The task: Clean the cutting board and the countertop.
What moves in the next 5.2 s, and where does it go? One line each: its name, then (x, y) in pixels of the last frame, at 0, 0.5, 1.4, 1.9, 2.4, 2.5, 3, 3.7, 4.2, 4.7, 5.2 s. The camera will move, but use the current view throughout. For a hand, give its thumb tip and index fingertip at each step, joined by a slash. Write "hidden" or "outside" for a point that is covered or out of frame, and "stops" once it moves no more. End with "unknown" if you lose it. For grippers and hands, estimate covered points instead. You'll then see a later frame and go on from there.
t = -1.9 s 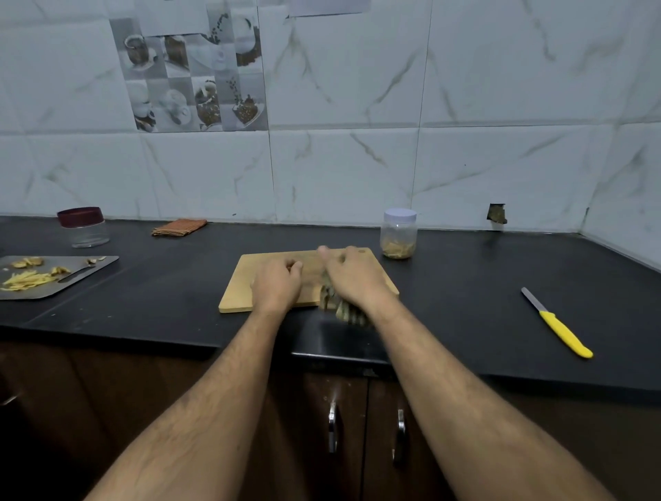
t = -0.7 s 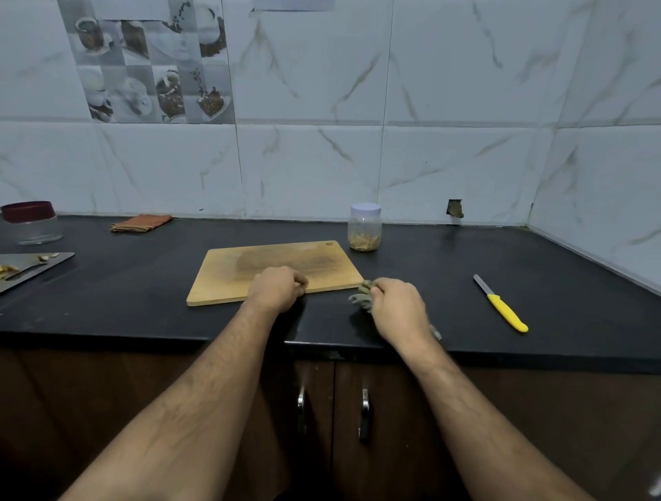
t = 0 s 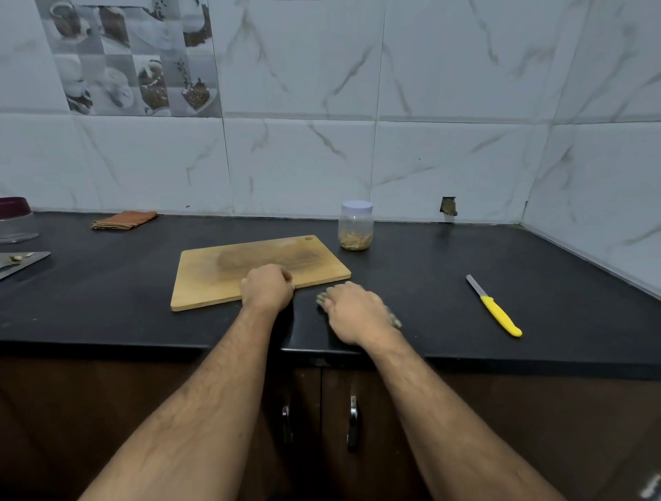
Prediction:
wooden cutting board: (258, 269) (257, 270) (255, 267) (247, 267) stops
green checkered cloth: (356, 308) (361, 288) (411, 297) (321, 287) (358, 266) (354, 265) (353, 259) (394, 274) (358, 271) (381, 254) (450, 229)
left hand: (289, 280)/(288, 277) (285, 282)/(298, 283) (285, 277)/(289, 283) (282, 271)/(285, 275) (282, 273)/(287, 273) (298, 266)/(305, 265) (323, 265)/(324, 267) (336, 267)/(331, 271) (341, 256)/(339, 260) (347, 254)/(339, 259) (409, 263)/(404, 267)
right hand: (328, 297)/(328, 301) (369, 279)/(360, 280) (410, 290)/(408, 294) (317, 288)/(316, 291) (361, 265)/(358, 262) (354, 263)/(354, 256) (353, 258)/(346, 258) (400, 278)/(391, 268) (361, 269)/(357, 271) (382, 252)/(378, 248) (456, 221)/(444, 221)

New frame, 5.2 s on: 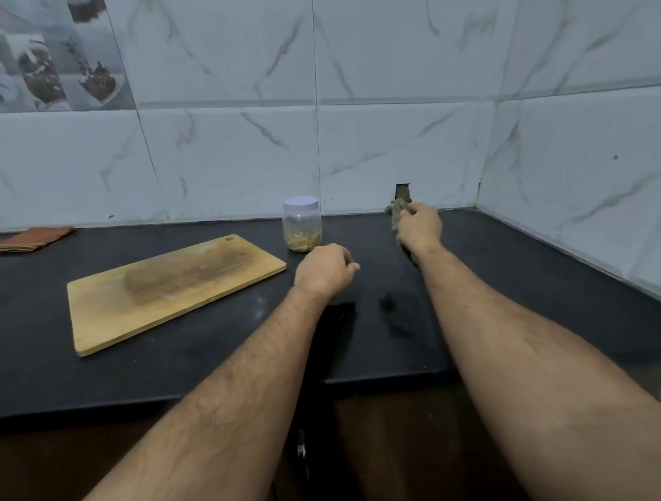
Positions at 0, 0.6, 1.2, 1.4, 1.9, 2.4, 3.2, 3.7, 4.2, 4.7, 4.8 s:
green checkered cloth: (400, 220) (469, 231) (430, 245) (391, 245) (363, 247) (351, 268) (336, 298) (438, 316) (337, 271) (383, 237) (421, 241)
yellow-handled knife: (453, 308) (456, 314) (363, 263) (314, 226) (298, 194) stops
left hand: (357, 263)/(352, 268) (467, 297)/(436, 294) (367, 263)/(349, 269) (320, 217)/(302, 223) (297, 192)/(288, 192) (314, 219)/(310, 231) (290, 274)/(292, 283) (340, 290)/(340, 294) (324, 267)/(322, 280) (339, 246)/(335, 255) (344, 247)/(340, 252)
right hand: (406, 211)/(393, 212) (478, 209)/(465, 212) (436, 225)/(423, 223) (398, 229)/(385, 230) (366, 232)/(360, 231) (353, 250)/(343, 250) (345, 287)/(347, 287) (437, 328)/(435, 308) (339, 276)/(345, 267) (383, 250)/(379, 235) (420, 256)/(417, 236)

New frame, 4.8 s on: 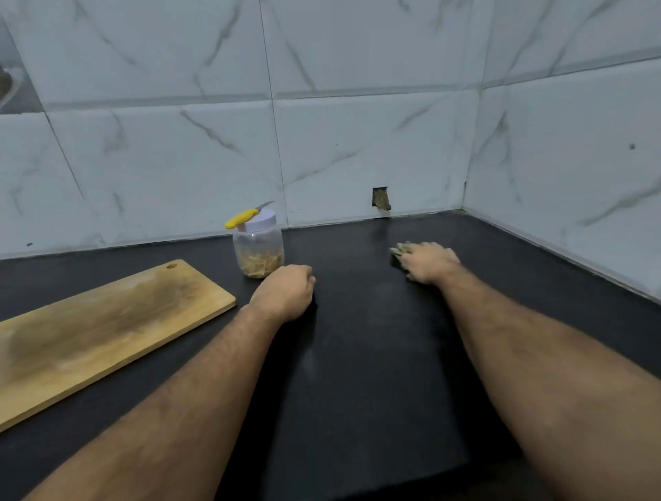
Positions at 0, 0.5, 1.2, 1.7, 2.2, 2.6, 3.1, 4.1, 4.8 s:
green checkered cloth: (404, 254) (365, 298) (393, 281) (509, 324) (463, 352) (560, 347) (433, 287) (507, 252) (519, 291)
left hand: (309, 272)/(306, 277) (310, 287)/(309, 296) (342, 307)/(339, 308) (376, 323)/(370, 320) (403, 318)/(392, 353) (458, 324)/(435, 346) (417, 262)/(408, 290) (502, 238)/(485, 251) (507, 249)/(482, 273)
right hand: (404, 273)/(400, 249) (329, 294)/(332, 286) (399, 292)/(385, 273) (512, 329)/(532, 319) (398, 385)/(404, 357) (522, 346)/(508, 327) (417, 296)/(411, 284) (497, 248)/(512, 248) (549, 284)/(533, 285)

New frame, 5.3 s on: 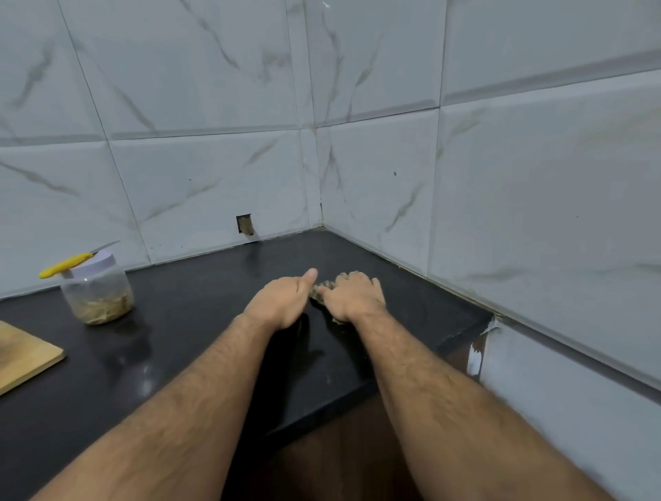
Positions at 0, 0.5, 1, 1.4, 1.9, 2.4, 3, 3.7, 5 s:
wooden cutting board: (12, 355) (12, 355) (12, 355) (12, 355) (12, 355) (12, 355) (12, 355) (12, 355) outside
green checkered cloth: (325, 293) (361, 310) (392, 306) (442, 321) (380, 371) (190, 343) (177, 292) (182, 287) (180, 285)
left hand: (313, 269)/(307, 289) (314, 296)/(308, 299) (346, 310)/(332, 326) (367, 323)/(357, 336) (363, 355)/(371, 346) (159, 344)/(180, 315) (153, 294)/(163, 278) (152, 293)/(163, 290) outside
right hand: (321, 285)/(343, 282) (377, 297)/(382, 306) (392, 313)/(402, 309) (450, 325)/(458, 327) (362, 314)/(374, 341) (194, 313)/(217, 307) (186, 279)/(194, 271) (196, 273)/(191, 266) outside/(25, 364)

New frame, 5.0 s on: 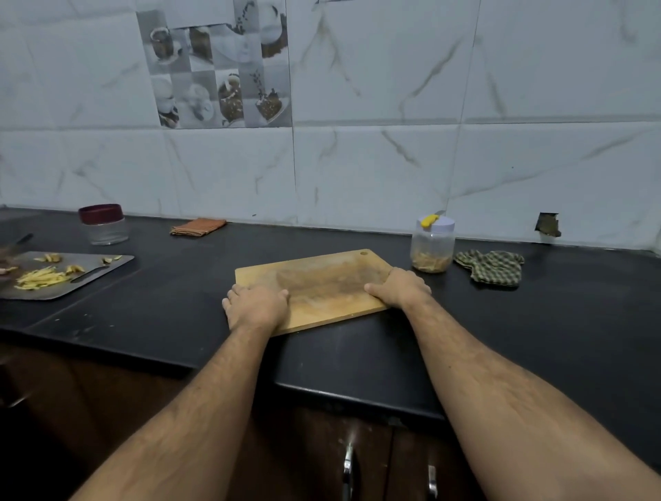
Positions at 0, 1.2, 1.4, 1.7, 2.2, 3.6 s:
wooden cutting board: (322, 288) (468, 341) stops
yellow-handled knife: (432, 219) (432, 219) (432, 219) (432, 219) (432, 219) (443, 240)
clear jar with lavender lid: (433, 246) (433, 246) (433, 246) (433, 246) (434, 245) (449, 281)
left hand: (281, 290)/(247, 294) (409, 319)/(381, 326) (404, 316)/(379, 320) (413, 262)/(395, 246) (430, 248)/(416, 238) (429, 281)/(440, 250)
right hand: (365, 285)/(390, 282) (527, 352)/(565, 351) (530, 343)/(562, 345) (476, 275)/(492, 259) (457, 255)/(461, 229) (450, 294)/(472, 273)

